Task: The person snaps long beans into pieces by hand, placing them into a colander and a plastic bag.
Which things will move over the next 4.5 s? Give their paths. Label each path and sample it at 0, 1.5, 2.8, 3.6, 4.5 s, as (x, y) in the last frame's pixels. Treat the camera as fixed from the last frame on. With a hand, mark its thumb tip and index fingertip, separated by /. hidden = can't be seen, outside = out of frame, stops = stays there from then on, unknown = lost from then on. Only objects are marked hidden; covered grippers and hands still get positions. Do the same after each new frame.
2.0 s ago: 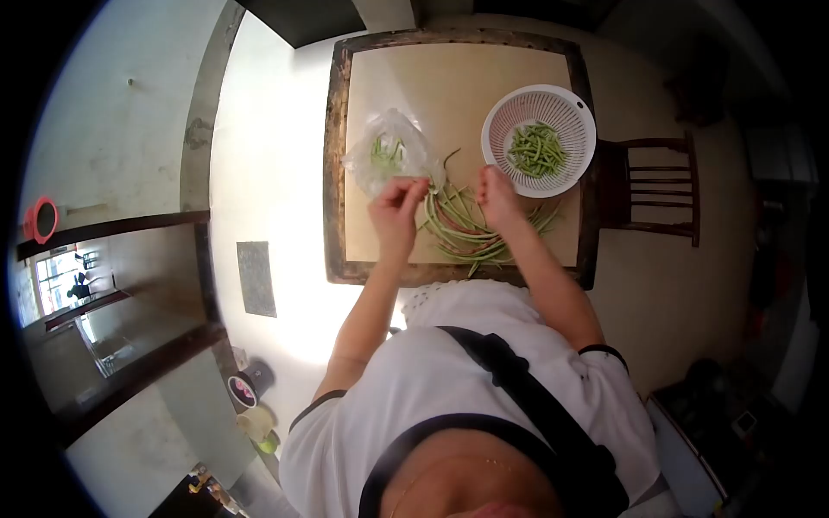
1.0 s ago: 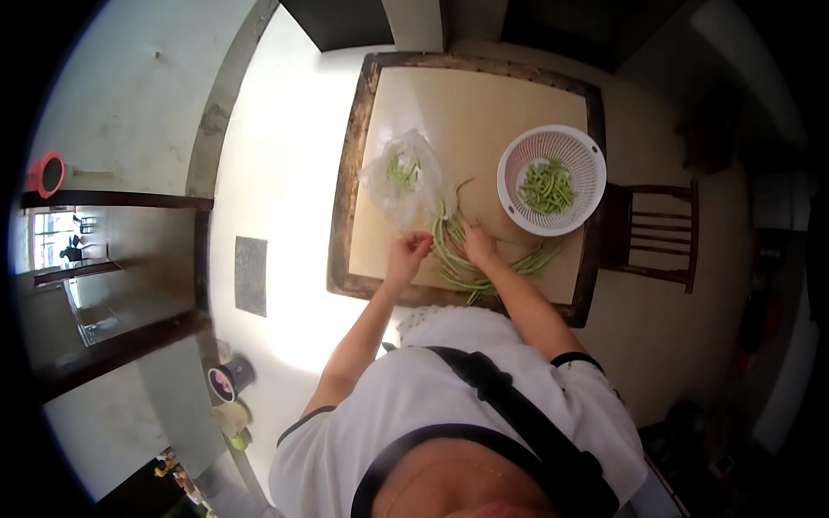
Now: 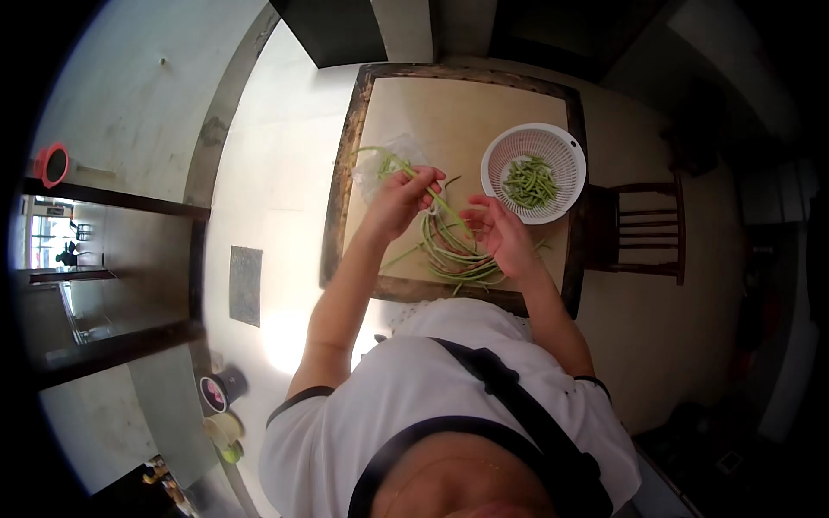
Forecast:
green long bean: (427, 189) (427, 190) (531, 193) hidden hidden
green long bean: hidden hidden hidden (481, 209) (457, 190)
left hand: (429, 173)/(439, 175) (427, 180)/(433, 175) (382, 193)/(377, 191) (423, 236)/(425, 238) (448, 218)/(450, 211)
right hand: (486, 208)/(471, 200) (449, 197)/(436, 200) (528, 193)/(528, 190) (483, 210)/(484, 208) (463, 204)/(450, 204)

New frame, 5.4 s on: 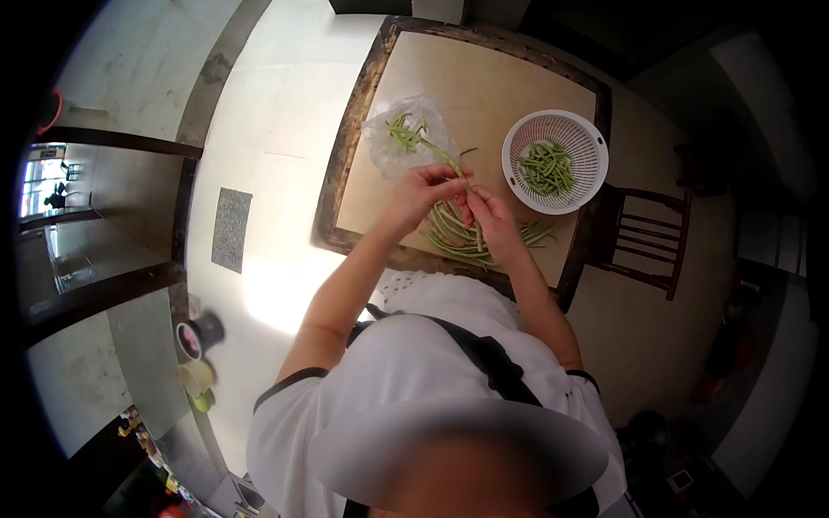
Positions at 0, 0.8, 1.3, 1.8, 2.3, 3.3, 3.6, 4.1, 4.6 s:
green long bean: (456, 170) (487, 185) (495, 174) (461, 183) (462, 193) hidden hidden hidden hidden
green long bean: hidden hidden hidden hidden hidden (469, 226) (479, 222) (476, 190) (439, 170)
left hand: (461, 183)/(467, 179) (418, 152)/(420, 154) (415, 139)/(419, 146) (448, 191)/(444, 189) (459, 192)/(458, 202) (409, 189)/(410, 188) (423, 211)/(425, 214) (448, 172)/(460, 167) (430, 156)/(438, 151)
right hand: (469, 197)/(458, 204) (515, 166)/(503, 161) (525, 167)/(514, 157) (483, 183)/(485, 169) (465, 202)/(464, 205) (474, 229)/(475, 225) (481, 223)/(480, 219) (489, 203)/(489, 194) (516, 196)/(502, 200)

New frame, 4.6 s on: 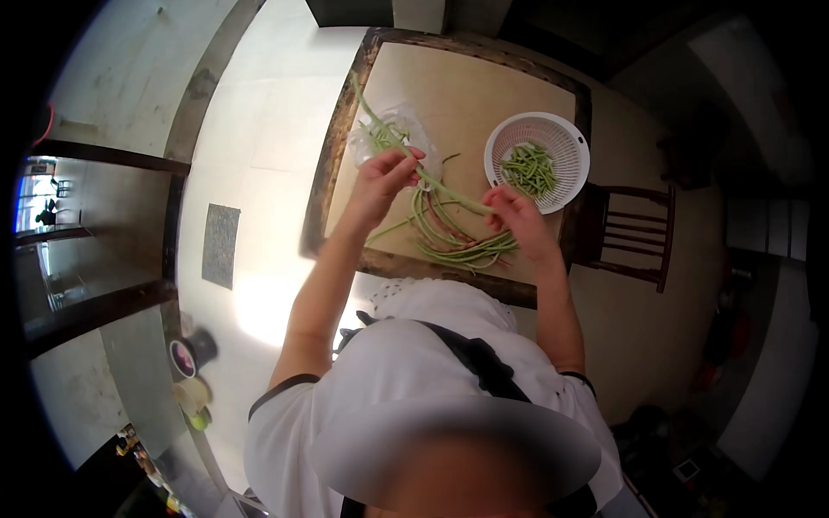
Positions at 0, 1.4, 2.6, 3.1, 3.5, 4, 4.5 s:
green long bean: (422, 174) (437, 152) (448, 180) (444, 184) (447, 206) (508, 200) hidden
left hand: (413, 160)/(421, 155) (441, 176)/(446, 179) (446, 178)/(454, 175) (417, 150)/(420, 146) (432, 180)/(436, 183) (401, 159)/(398, 154) (394, 206)/(394, 205)
right hand: (498, 196)/(484, 200) (448, 207)/(443, 217) (461, 177)/(452, 180) (448, 193)/(442, 198) (450, 186)/(439, 191) (510, 183)/(506, 181) (475, 211)/(476, 206)

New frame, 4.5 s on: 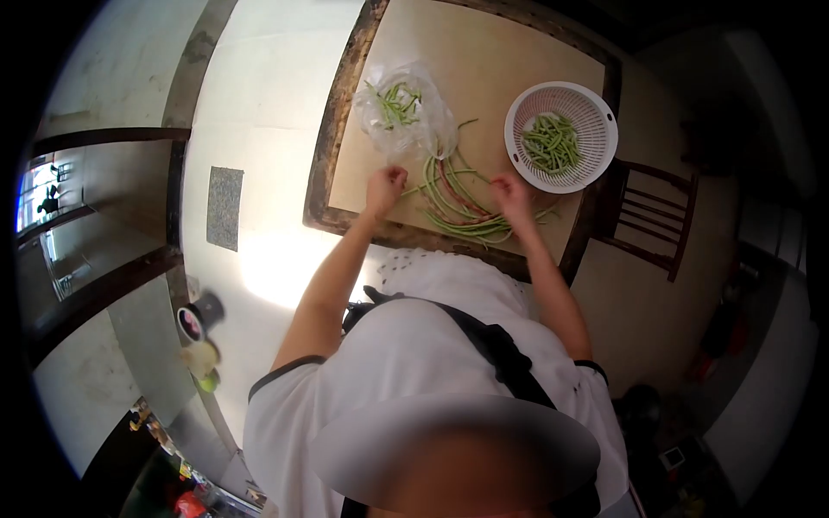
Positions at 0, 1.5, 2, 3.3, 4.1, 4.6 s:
green long bean: hidden (416, 167) (425, 145) (422, 150) (448, 164) (460, 157)
left hand: (403, 175)/(404, 174) (381, 82)/(391, 80) (413, 92)/(420, 92) (404, 111)/(411, 113) (440, 143)/(445, 141) (459, 168)/(457, 158)
right hand: (493, 186)/(494, 180) (487, 196)/(455, 203) (435, 231)/(425, 239) (435, 210)/(429, 219) (463, 178)/(452, 190) (478, 163)/(467, 167)

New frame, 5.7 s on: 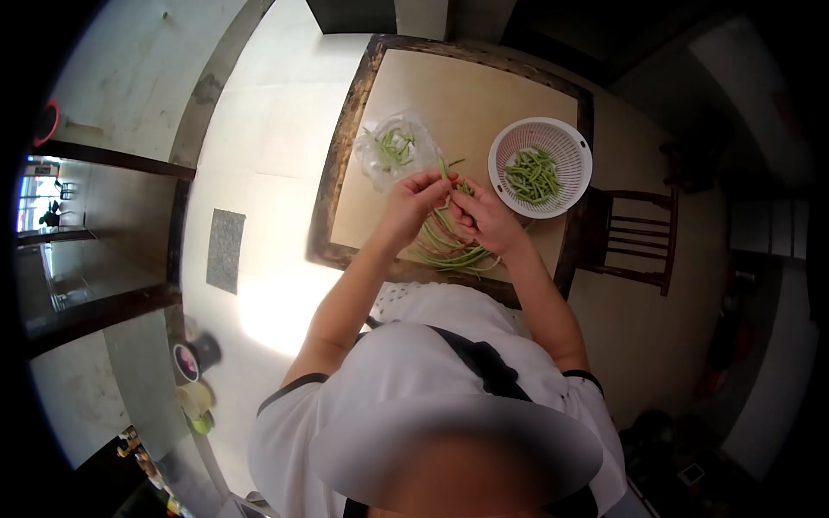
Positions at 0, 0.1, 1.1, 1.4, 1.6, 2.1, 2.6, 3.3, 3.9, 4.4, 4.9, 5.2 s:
green long bean: (456, 185) (457, 189) (469, 200) (466, 208) (463, 208) (526, 186) hidden hidden hidden hidden hidden hidden
reddish-purple long bean: hidden hidden hidden hidden hidden (446, 222) (446, 222) (472, 176) (450, 198) (410, 196) (437, 215) (458, 144)
left hand: (445, 182)/(452, 177) (442, 181)/(448, 177) (451, 203)/(450, 197) (448, 209)/(447, 209) (448, 207)/(450, 207) (412, 171)/(411, 169) (414, 207)/(414, 212) (474, 195)/(481, 187) (454, 194)/(460, 180) (358, 149)/(357, 140) (426, 198)/(426, 183) (467, 237)/(482, 223)
right hand: (460, 191)/(453, 194) (457, 195)/(449, 197) (454, 206)/(452, 205) (452, 218)/(456, 209) (453, 210)/(460, 202) (531, 167)/(526, 165) (459, 224)/(461, 217) (474, 223)/(474, 214) (473, 187)/(477, 181) (435, 174)/(432, 175) (440, 185)/(421, 195) (482, 182)/(467, 186)

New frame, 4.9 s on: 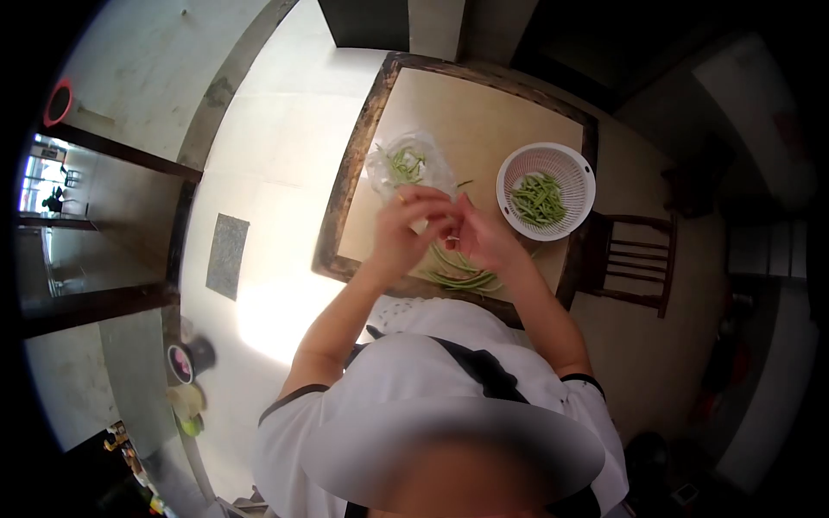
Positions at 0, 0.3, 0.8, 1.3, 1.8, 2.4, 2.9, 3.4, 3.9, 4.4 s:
reddish-purple long bean: (452, 233) (476, 166) (447, 173) (438, 151) (485, 215) (455, 179) (437, 181) (438, 173) (410, 160) (394, 149)
left hand: (442, 216)/(444, 202) (480, 255)/(495, 242) (448, 170)/(462, 167) (469, 184)/(473, 184) (475, 209)/(479, 205) (455, 181)/(465, 183) (446, 190)/(460, 180) (452, 208)/(455, 180) (424, 210)/(426, 176) (415, 201)/(404, 158)
right hand: (455, 205)/(437, 213) (495, 204)/(481, 207) (495, 242)/(490, 247) (478, 224)/(469, 227) (470, 212)/(461, 219) (492, 225)/(482, 223) (555, 191)/(544, 188) (471, 231)/(472, 223) (441, 206)/(438, 200) (430, 153)/(430, 147)

